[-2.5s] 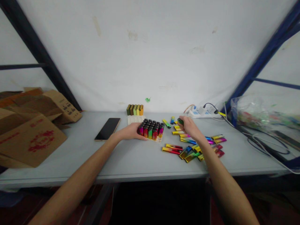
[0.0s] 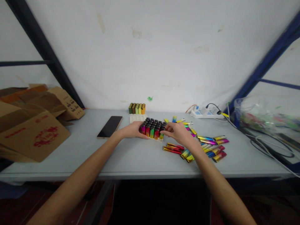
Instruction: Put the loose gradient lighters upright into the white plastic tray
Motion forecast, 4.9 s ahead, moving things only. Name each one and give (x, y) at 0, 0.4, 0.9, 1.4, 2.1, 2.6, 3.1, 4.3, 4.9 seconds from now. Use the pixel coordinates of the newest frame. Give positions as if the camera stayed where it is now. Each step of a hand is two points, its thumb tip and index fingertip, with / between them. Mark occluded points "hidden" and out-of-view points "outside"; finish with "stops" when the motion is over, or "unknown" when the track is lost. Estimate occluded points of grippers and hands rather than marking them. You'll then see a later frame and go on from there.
green-gold gradient lighter: (167, 121) (167, 121) (169, 125) stops
red-gold gradient lighter: (175, 146) (175, 146) (175, 146) (175, 146) (174, 145) (182, 121) (174, 124) (174, 123) (162, 132)
right hand: (161, 132)/(166, 133) (178, 122)/(176, 120) (171, 130)/(171, 133) (170, 132)/(171, 130) (178, 146)/(178, 146) (181, 119)/(180, 118) (171, 126)/(171, 128) (168, 124)/(171, 129) (162, 136)/(164, 134)

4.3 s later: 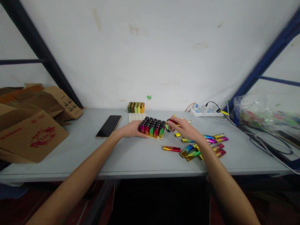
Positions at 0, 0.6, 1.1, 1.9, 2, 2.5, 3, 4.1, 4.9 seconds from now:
white tray filled with gradient lighters: (152, 128) (152, 128) (152, 128) (153, 124) (155, 120) (160, 108) (159, 112) (160, 115) (160, 115)
white plastic tray: (136, 117) (136, 117) (136, 117) (136, 117) (136, 117) (136, 117) (136, 117) (142, 117) (144, 133)
red-gold gradient lighter: (173, 122) (162, 131) (161, 132) hidden hidden hidden hidden hidden hidden
left hand: (148, 137)/(149, 125) (148, 138)/(148, 126) (148, 138)/(148, 125) (149, 134)/(146, 124) (151, 129)/(145, 121) (157, 116)/(152, 111) (155, 121)/(150, 115) (135, 124)/(136, 119) (134, 142)/(139, 138)
right hand: (168, 122)/(171, 128) (161, 134)/(163, 133) (161, 137)/(165, 124) (159, 134)/(160, 109) (160, 129)/(161, 105) (164, 116)/(163, 98) (164, 120)/(161, 102) (171, 120)/(170, 103) (163, 130)/(157, 128)

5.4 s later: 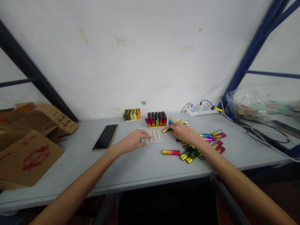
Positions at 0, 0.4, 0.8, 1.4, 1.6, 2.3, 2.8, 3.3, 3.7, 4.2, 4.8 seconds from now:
silver-gold gradient lighter: (217, 133) (217, 133) (217, 133) (217, 133) (217, 133) (217, 133) (217, 133) (217, 133) (217, 133) (214, 129) (211, 127)
pile of loose gradient lighters: (198, 148) (198, 148) (198, 148) (198, 148) (198, 148) (197, 145) (188, 136) (185, 134) stops
left hand: (147, 143)/(151, 139) (152, 143)/(156, 136) (150, 145)/(148, 132) stops
right hand: (171, 132)/(167, 130) (174, 129)/(171, 126) (171, 130)/(169, 128) (181, 126)/(181, 127) (186, 135)/(185, 135) (200, 157)/(196, 137) (184, 148)/(181, 131) (202, 125)/(198, 120) (199, 130)/(195, 125) (206, 126)/(203, 124) (206, 127)/(204, 124)

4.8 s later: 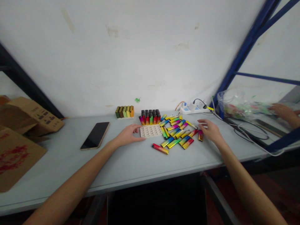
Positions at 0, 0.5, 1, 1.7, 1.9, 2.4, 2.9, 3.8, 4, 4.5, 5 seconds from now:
red-gold gradient lighter: (160, 149) (160, 149) (160, 149) (160, 149) (160, 149) (160, 149) (160, 149) (160, 149) (156, 148) (153, 120) (158, 123)
silver-gold gradient lighter: (203, 125) (190, 119) (168, 118) (166, 120) (166, 121) (162, 119) (142, 125) stops
right hand: (198, 125)/(196, 122) (190, 121)/(191, 121) (167, 116)/(173, 122) (161, 119)/(170, 126) (164, 122)/(171, 127) (160, 121)/(164, 126) (141, 122)/(147, 125) (153, 143)/(157, 140) (155, 150)/(157, 146) (150, 121)/(152, 121) (153, 121)/(159, 127)

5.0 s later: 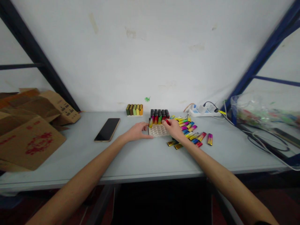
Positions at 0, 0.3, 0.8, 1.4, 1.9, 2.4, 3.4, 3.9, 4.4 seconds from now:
red-gold gradient lighter: (168, 122) (168, 122) (167, 122) (167, 123) (164, 122) (152, 124) stops
blue-gold gradient lighter: (174, 142) (174, 142) (174, 142) (174, 142) (174, 142) (174, 142) (174, 142) (174, 142) (165, 120)
right hand: (162, 120)/(168, 126) (164, 123)/(168, 127) (162, 122)/(168, 127) (163, 123)/(167, 128) (159, 122)/(160, 123) (152, 121)/(153, 124) (170, 122)/(170, 126) (170, 146)/(169, 143) (164, 116)/(164, 121)

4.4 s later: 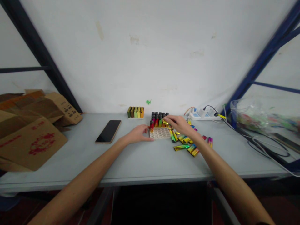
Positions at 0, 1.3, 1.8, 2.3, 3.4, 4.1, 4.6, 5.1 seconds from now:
blue-gold gradient lighter: (166, 123) (169, 124) (172, 124) (170, 125) (170, 125) (160, 128) (153, 131) (152, 129)
right hand: (165, 119)/(165, 124) (167, 119)/(166, 126) (165, 121)/(172, 130) (164, 124)/(170, 130) (165, 123)/(170, 129) (156, 127)/(162, 131) (152, 129)/(156, 132) (157, 129)/(160, 132)

